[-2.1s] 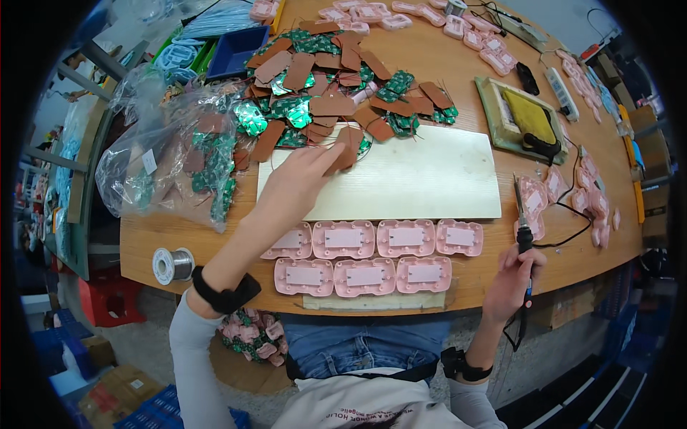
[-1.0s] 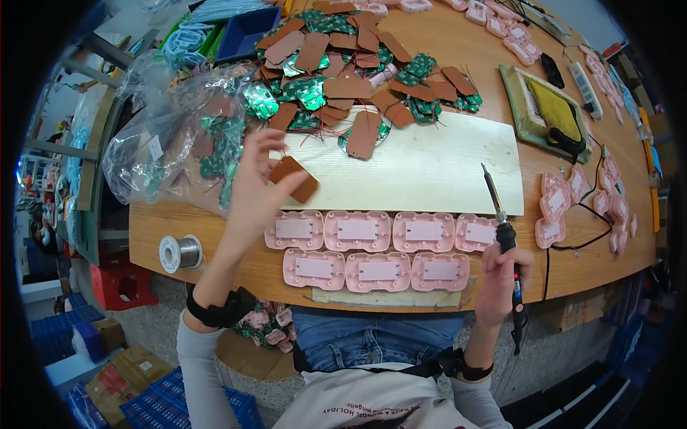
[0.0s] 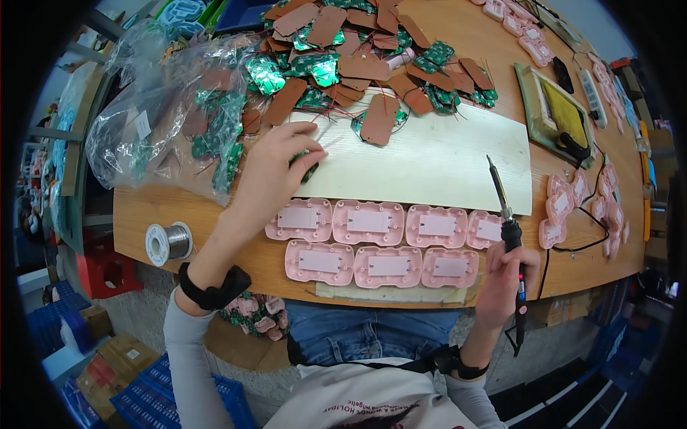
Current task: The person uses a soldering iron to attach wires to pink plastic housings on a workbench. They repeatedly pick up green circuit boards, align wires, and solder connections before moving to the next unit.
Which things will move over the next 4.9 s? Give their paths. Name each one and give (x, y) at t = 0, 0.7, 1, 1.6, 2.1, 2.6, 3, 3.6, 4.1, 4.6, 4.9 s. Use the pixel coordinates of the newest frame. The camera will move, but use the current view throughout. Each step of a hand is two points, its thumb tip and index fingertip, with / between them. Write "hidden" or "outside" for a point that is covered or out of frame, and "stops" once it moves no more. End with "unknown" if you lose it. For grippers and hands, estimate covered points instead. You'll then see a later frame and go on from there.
soldering iron: (511, 234) (483, 223) (487, 223) (418, 264) (411, 256) (402, 265) (493, 266) (390, 262) (386, 261) (378, 265) (377, 264)
green and brown circuit board with wires: (305, 168) (271, 191) (252, 176) (264, 236) (269, 245) (267, 240) (266, 225) (268, 217) stops
left hand: (316, 159)/(314, 146) (274, 149)/(284, 158) (253, 136)/(268, 141) (293, 236)/(291, 231) (296, 230)/(292, 227) (298, 232)/(291, 228) (302, 228)/(296, 224) (304, 228)/(299, 222) stops
right hand: (513, 264)/(507, 260) (511, 242)/(500, 248) (516, 237)/(507, 244) (434, 278)/(443, 258) (428, 265)/(435, 251) (407, 285)/(427, 267) (491, 286)/(511, 275) (395, 283)/(412, 263) (391, 283)/(404, 264) (380, 289)/(390, 273) (379, 287)/(389, 273)

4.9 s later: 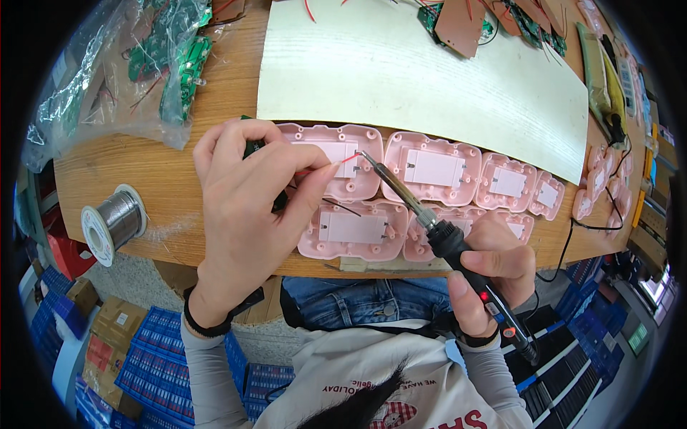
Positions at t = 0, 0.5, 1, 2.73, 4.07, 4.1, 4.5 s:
soldering iron: (447, 240) (447, 241) (467, 245) (445, 251) (562, 230) stops
right hand: (445, 273)/(469, 260) (445, 273)/(469, 260) (464, 281)/(493, 261) (445, 286)/(468, 268) (563, 252)/(573, 251) stops

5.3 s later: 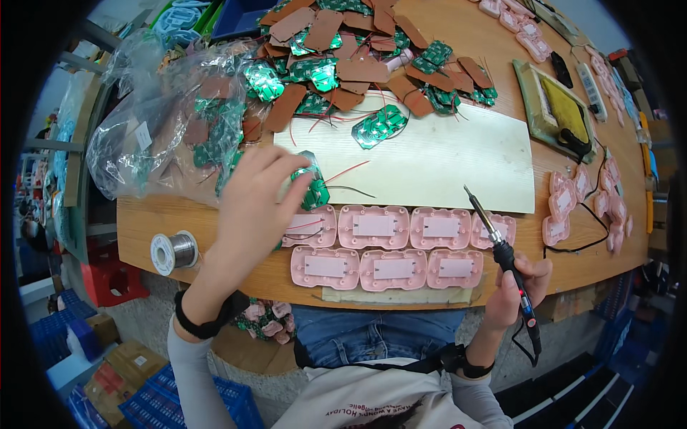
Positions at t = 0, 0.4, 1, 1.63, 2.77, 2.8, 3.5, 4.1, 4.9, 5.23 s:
soldering iron: (503, 254) (495, 256) (421, 303) (411, 307) (414, 308) (414, 308) (417, 307) (419, 315) (407, 319) (406, 319)
green and brown circuit board with wires: (310, 181) (294, 210) (273, 251) (282, 249) (283, 246) (284, 246) (286, 247) (293, 259) stops
left hand: (305, 179)/(300, 163) (339, 167)/(331, 164) (320, 279)/(319, 272) (328, 277)/(327, 268) (326, 275)/(327, 269) (326, 275)/(327, 269) (324, 295)/(328, 284) (325, 283)/(329, 276) stops
right hand: (506, 273)/(521, 267) (499, 275)/(515, 268) (426, 322)/(440, 304) (414, 326)/(425, 311) (413, 331)/(424, 315) (415, 331)/(426, 315) (419, 329)/(431, 313) (421, 335)/(434, 318) (410, 340)/(419, 324) (409, 339)/(416, 325)

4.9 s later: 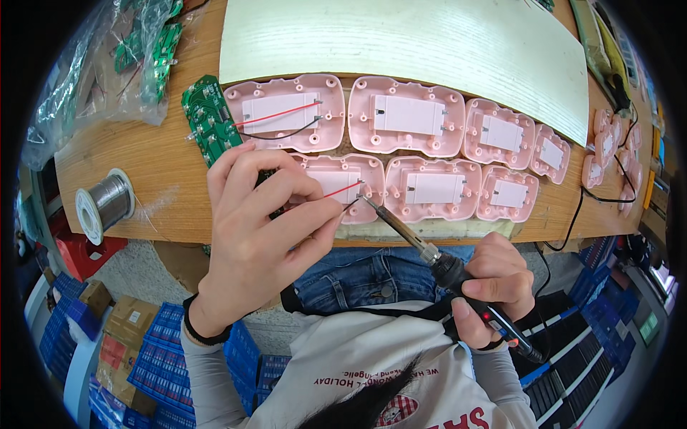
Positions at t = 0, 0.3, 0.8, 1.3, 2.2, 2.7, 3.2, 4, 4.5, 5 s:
soldering iron: (449, 271) (447, 272) (445, 272) (485, 263) (580, 192) (573, 187) (572, 181) (573, 180) (551, 209) (503, 202)
green and brown circuit board with wires: (268, 182) (268, 181) (267, 180) (261, 176) (249, 169) stops
green and brown circuit board with wires: outside outside outside outside outside (395, 8) (391, 19) (381, 58) (371, 96) (369, 91)
right hand: (450, 300)/(471, 285) (448, 300)/(466, 285) (447, 300)/(462, 288) (481, 295)/(509, 278) (584, 209)/(589, 205) (578, 200)/(582, 198) (577, 197)/(581, 193) (580, 196)/(582, 191) (560, 229)/(571, 218) (509, 219)/(525, 214)

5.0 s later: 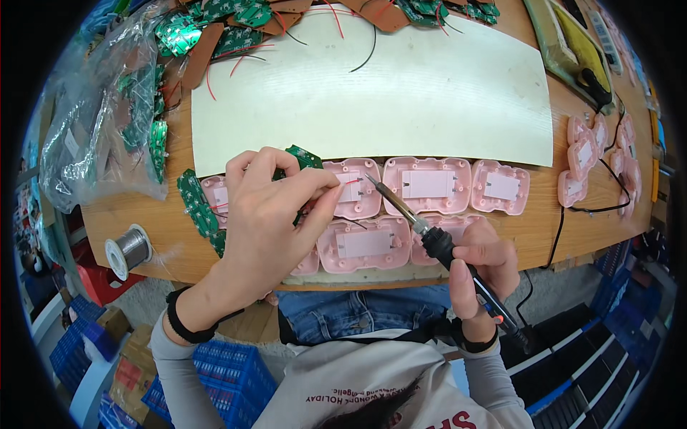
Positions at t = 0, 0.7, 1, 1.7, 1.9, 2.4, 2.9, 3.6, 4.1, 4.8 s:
soldering iron: (438, 245) (436, 244) (437, 248) (457, 251) (462, 254) (445, 263) (435, 257) (534, 241) (566, 209) (560, 202)
green and brown circuit board with wires: (298, 172) (300, 165) (300, 165) (299, 165) (303, 162) (293, 164) (291, 164) (293, 162) (298, 152) (296, 193)
left hand: (330, 192)/(329, 183) (330, 190)/(331, 181) (328, 190)/(327, 182) (328, 198)/(332, 185) (334, 212)/(342, 201) (333, 202)/(332, 196) (333, 201)/(333, 196) (332, 201)/(333, 194) (337, 197)/(341, 181) (331, 21)/outside
right hand: (447, 259)/(461, 254) (445, 260)/(458, 255) (446, 264)/(459, 258) (467, 268)/(480, 260) (470, 273)/(484, 263) (455, 279)/(467, 270) (444, 271)/(457, 267) (549, 262)/(552, 262) (567, 226)/(571, 224) (564, 220)/(568, 219)

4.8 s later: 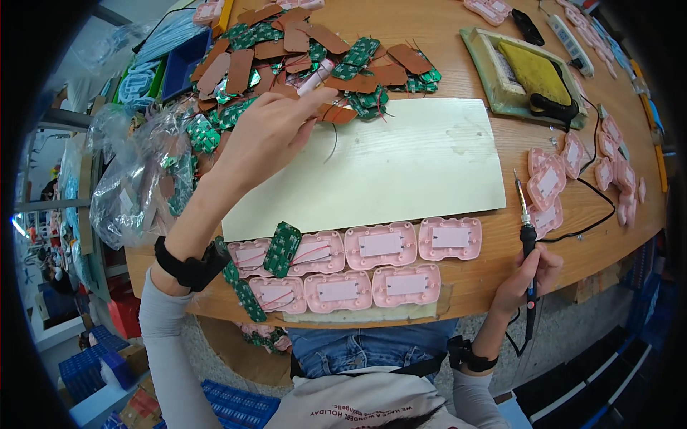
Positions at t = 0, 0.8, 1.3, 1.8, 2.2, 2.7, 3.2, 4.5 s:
soldering iron: (528, 236) (528, 233) (529, 233) (528, 235) (527, 233) (517, 263) (429, 319) (415, 327)
green and brown circuit board with wires: (336, 113) (322, 119) (320, 201) (332, 202) (338, 197) (278, 268) (285, 287) (285, 287)
brown-backed circuit board with wires: (284, 93) (283, 117) (275, 119) (275, 119) (275, 119) (275, 119) (275, 119) hidden
left hand: (303, 129)/(331, 97) (302, 129)/(314, 100) (285, 170)/(278, 157) (345, 186)/(337, 159) (340, 177)/(341, 172) (306, 252)/(308, 248) (341, 299)/(339, 294) (340, 300)/(340, 293)
right hand: (534, 251)/(538, 250) (536, 248)/(536, 246) (538, 247)/(539, 245) (538, 248)/(537, 248) (538, 247)/(536, 248) (530, 276)/(528, 277) (435, 338)/(453, 323) (424, 339)/(432, 330)

